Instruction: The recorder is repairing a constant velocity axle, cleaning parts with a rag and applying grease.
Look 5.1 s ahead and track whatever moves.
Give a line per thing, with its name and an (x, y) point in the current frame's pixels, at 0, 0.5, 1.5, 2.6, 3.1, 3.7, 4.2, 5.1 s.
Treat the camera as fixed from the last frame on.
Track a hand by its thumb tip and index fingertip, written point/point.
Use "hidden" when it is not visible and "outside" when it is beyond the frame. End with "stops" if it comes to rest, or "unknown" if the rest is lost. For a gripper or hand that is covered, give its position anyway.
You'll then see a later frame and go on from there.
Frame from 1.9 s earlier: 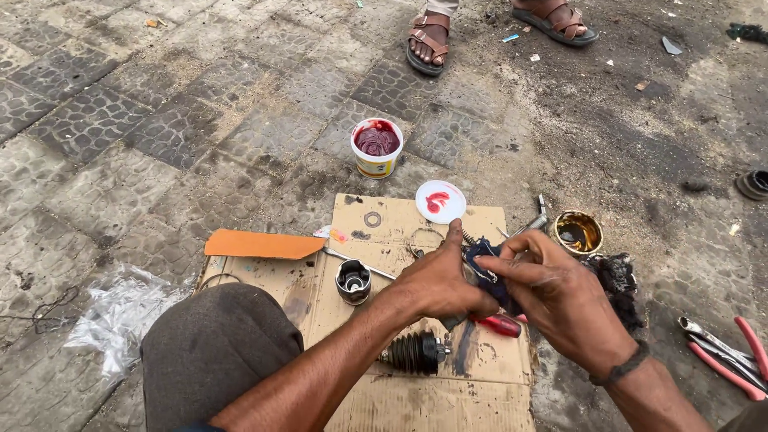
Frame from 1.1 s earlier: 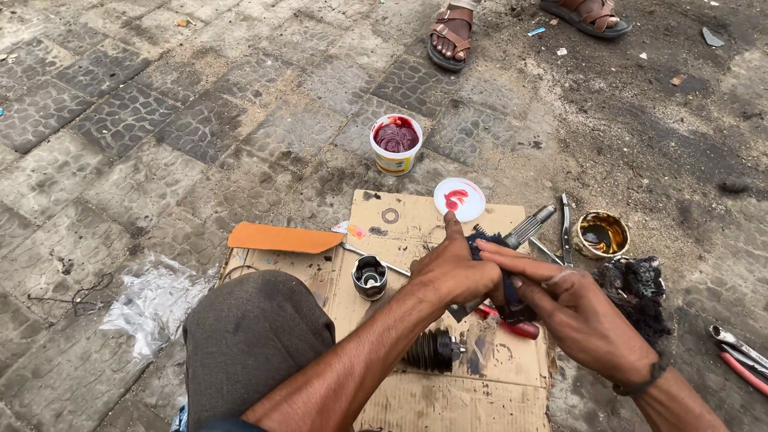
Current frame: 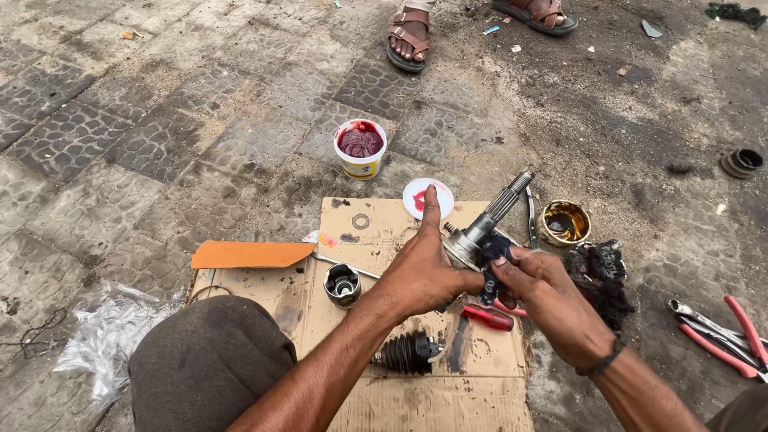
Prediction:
metal CV joint housing with splined shaft: (464, 247) (450, 251) (506, 290) (501, 250) (449, 227) (486, 239) (510, 278) (472, 270)
dark blue rag: (498, 264) (501, 241) (557, 272) (517, 375) (753, 256) (477, 270) (546, 245) (590, 245)
beige strip of string: hidden hidden hidden hidden (675, 242) outside stops
left hand: (476, 286)/(417, 189) (439, 275)/(422, 169) (488, 280)/(545, 216) (495, 277)/(487, 154) (470, 266)/(406, 199) (479, 295)/(433, 203) (499, 322)/(470, 218) (461, 305)/(454, 199)
right hand: (496, 265)/(486, 283) (516, 265)/(504, 223) (566, 254)/(548, 248) (519, 375)/(493, 367) outside/(760, 250) (485, 255)/(472, 258) (525, 235)/(588, 184) (608, 213)/(621, 201)

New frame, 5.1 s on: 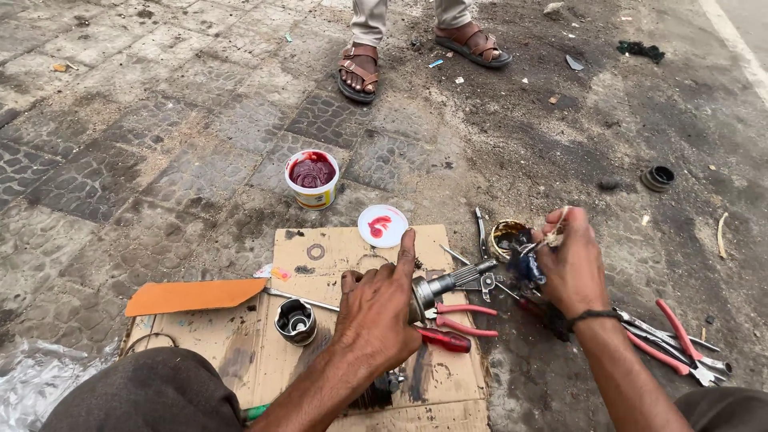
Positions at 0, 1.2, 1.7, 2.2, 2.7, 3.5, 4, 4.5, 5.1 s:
metal CV joint housing with splined shaft: (422, 296) (418, 276) (411, 274) (415, 274) (407, 261) (405, 255) (406, 268) (415, 276) (407, 235)
dark blue rag: (529, 264) (564, 247) (486, 263) (492, 267) (551, 245) (548, 244) (428, 274) (446, 327) (461, 351)
left hand: (414, 332)/(402, 228) (391, 306)/(421, 213) (389, 303)/(403, 212) (391, 299)/(421, 215) (374, 273)/(419, 196) (371, 262)/(416, 197) (374, 272)/(419, 199) (389, 258)/(436, 203) (439, 265)/(400, 224)
right hand: (542, 234)/(552, 223) (567, 235)/(569, 226) (500, 257)/(487, 234) (485, 256)/(478, 260) (548, 234)/(545, 234) (553, 228)/(549, 232) (426, 292)/(432, 255) (427, 337)/(443, 350) (468, 361)/(471, 352)

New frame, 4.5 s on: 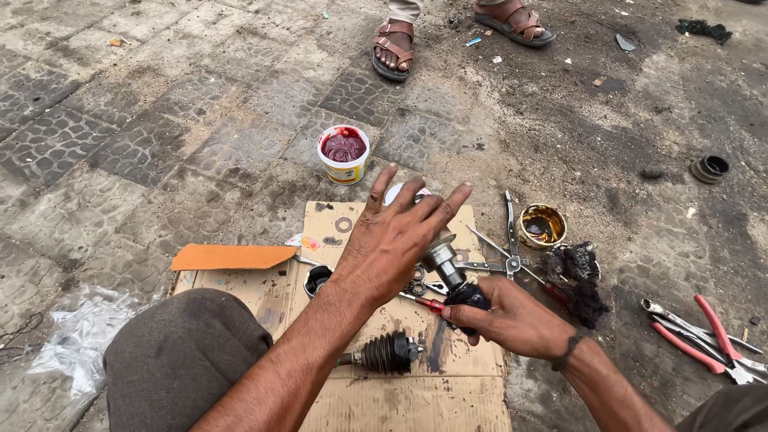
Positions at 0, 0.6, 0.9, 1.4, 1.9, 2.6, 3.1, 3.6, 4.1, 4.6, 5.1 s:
metal CV joint housing with splined shaft: (438, 252) (431, 210) (381, 191) (392, 196) (458, 285) (457, 292) (496, 312) (466, 239) (442, 232) (472, 278) (452, 252)
dark blue rag: (468, 304) (482, 328) (561, 344) (564, 220) (467, 226) (482, 265) (513, 275) (496, 228) (572, 189) (504, 248) (578, 234)
left hand: (413, 233)/(461, 178) (462, 239)/(426, 199) (422, 189)/(414, 187) (416, 214)/(362, 183) (456, 313)/(433, 278) (448, 315)/(452, 208) (469, 348)/(513, 231) (485, 274)/(414, 195) (453, 270)/(442, 204) (446, 299)/(473, 245) (443, 286)/(455, 232)
right hand: (448, 311)/(464, 326) (489, 338)/(493, 331) (581, 343)/(559, 340) (552, 226)/(558, 210) (475, 234)/(475, 209) (491, 246)/(487, 236) (505, 257)/(504, 267) (514, 227)/(482, 221) (613, 207)/(598, 189) (482, 266)/(493, 235) (566, 225)/(577, 227)

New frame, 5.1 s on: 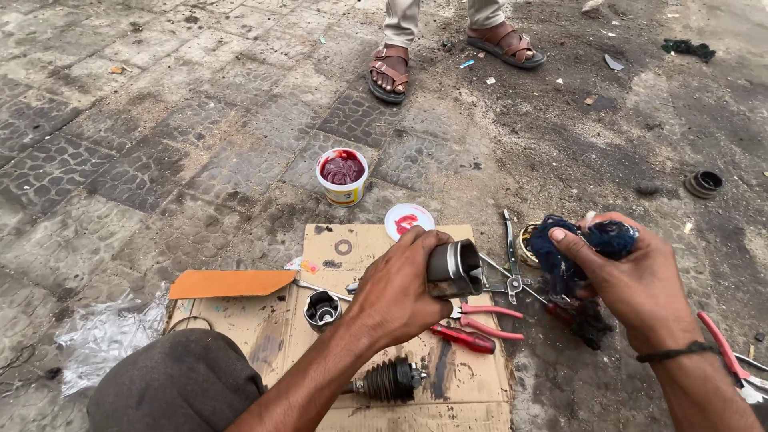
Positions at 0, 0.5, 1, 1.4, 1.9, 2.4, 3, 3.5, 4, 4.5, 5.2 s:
metal CV joint housing with splined shaft: (449, 270) (438, 274) (434, 272) (429, 270) (428, 276) (429, 259) (437, 264) (457, 272) (427, 253) (453, 295) (483, 320)
dark blue rag: (574, 250) (472, 288) (472, 296) (478, 267) (442, 295) (507, 253) (464, 254) (489, 261) (523, 236) (483, 274) (510, 263)
left hand: (441, 305)/(452, 250) (422, 300)/(439, 253) (420, 295)/(438, 245) (427, 291)/(441, 242) (421, 308)/(442, 254) (425, 285)/(431, 236) (436, 289)/(439, 234) (432, 291)/(450, 244) (408, 280)/(413, 230) (421, 306)/(432, 271) (450, 312)/(468, 281)
right hand: (561, 241)/(572, 242) (509, 309)/(466, 296) (478, 310)/(464, 306) (496, 277)/(507, 236) (459, 323)/(450, 274) (537, 276)/(523, 257) (469, 303)/(450, 269) (483, 276)/(481, 276) (540, 232)/(542, 247) (466, 274)/(475, 282) (499, 275)/(507, 270)

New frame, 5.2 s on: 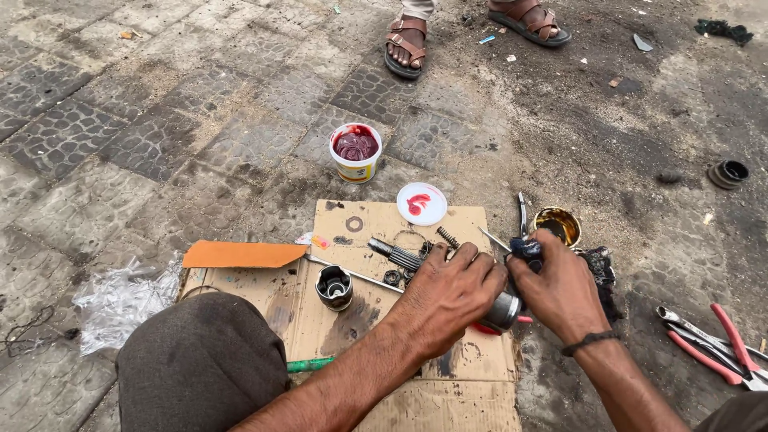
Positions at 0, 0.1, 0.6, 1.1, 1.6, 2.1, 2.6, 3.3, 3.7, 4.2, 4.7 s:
metal CV joint housing with splined shaft: (498, 307) (496, 303) (459, 273) (437, 225) (464, 241) (454, 259) (455, 280) (443, 232) (440, 243) (453, 278) (437, 229)
dark blue rag: (526, 251) (525, 250) (496, 249) (536, 240) (561, 223) (469, 264) (471, 282) (562, 224) (478, 252) (456, 314) (563, 242)
left hand: (465, 298)/(484, 268) (469, 299)/(487, 265) (463, 311)/(455, 259) (453, 259)/(421, 195) (473, 277)/(475, 214) (456, 280)/(467, 227) (455, 303)/(476, 251) (447, 261)/(450, 195) (445, 266)/(457, 210) (431, 279)/(469, 250) (438, 249)/(443, 196)
right hand: (514, 262)/(522, 257) (513, 264)/(522, 254) (488, 266)/(479, 251) (559, 226)/(536, 225) (588, 219)/(601, 193) (492, 312)/(488, 272) (486, 327)/(479, 310) (548, 263)/(553, 234) (473, 273)/(480, 242) (466, 342)/(464, 320) (596, 266)/(557, 237)

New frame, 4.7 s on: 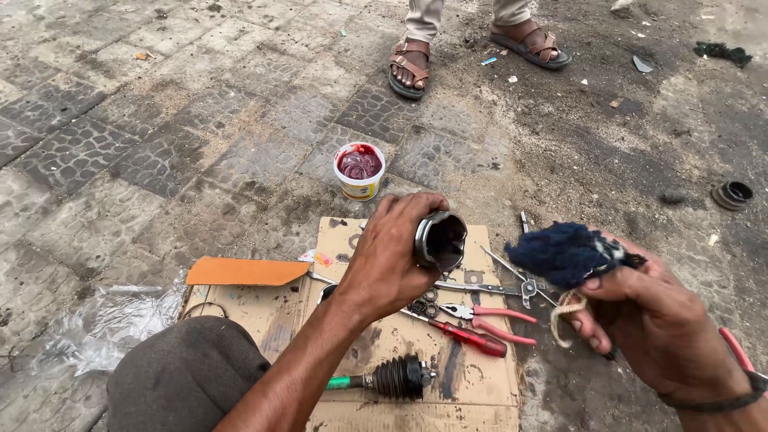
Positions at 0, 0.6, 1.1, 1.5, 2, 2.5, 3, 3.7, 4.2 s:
metal CV joint housing with splined shaft: (438, 240) (434, 268) (441, 291) (442, 281) (453, 301) (393, 210) (452, 245) (449, 237) (465, 252)
dark blue rag: (566, 254) (460, 260) (457, 290) (459, 293) (462, 296) (485, 265) (576, 220) (546, 271) (540, 260)
left hand: (438, 260)/(444, 207) (438, 286)/(448, 227) (426, 304)/(452, 262) (424, 288)/(449, 247) (437, 326)/(468, 271) (395, 231)/(394, 183) (461, 269)/(465, 208) (455, 260)/(451, 202) (478, 270)/(479, 211)
right hand: (600, 281)/(561, 250) (458, 292)/(455, 267) (447, 348)/(430, 315) (463, 326)/(425, 272) (458, 355)/(452, 333) (520, 306)/(504, 256) (554, 237)/(570, 199) (541, 287)/(546, 275) (557, 277)/(533, 248)

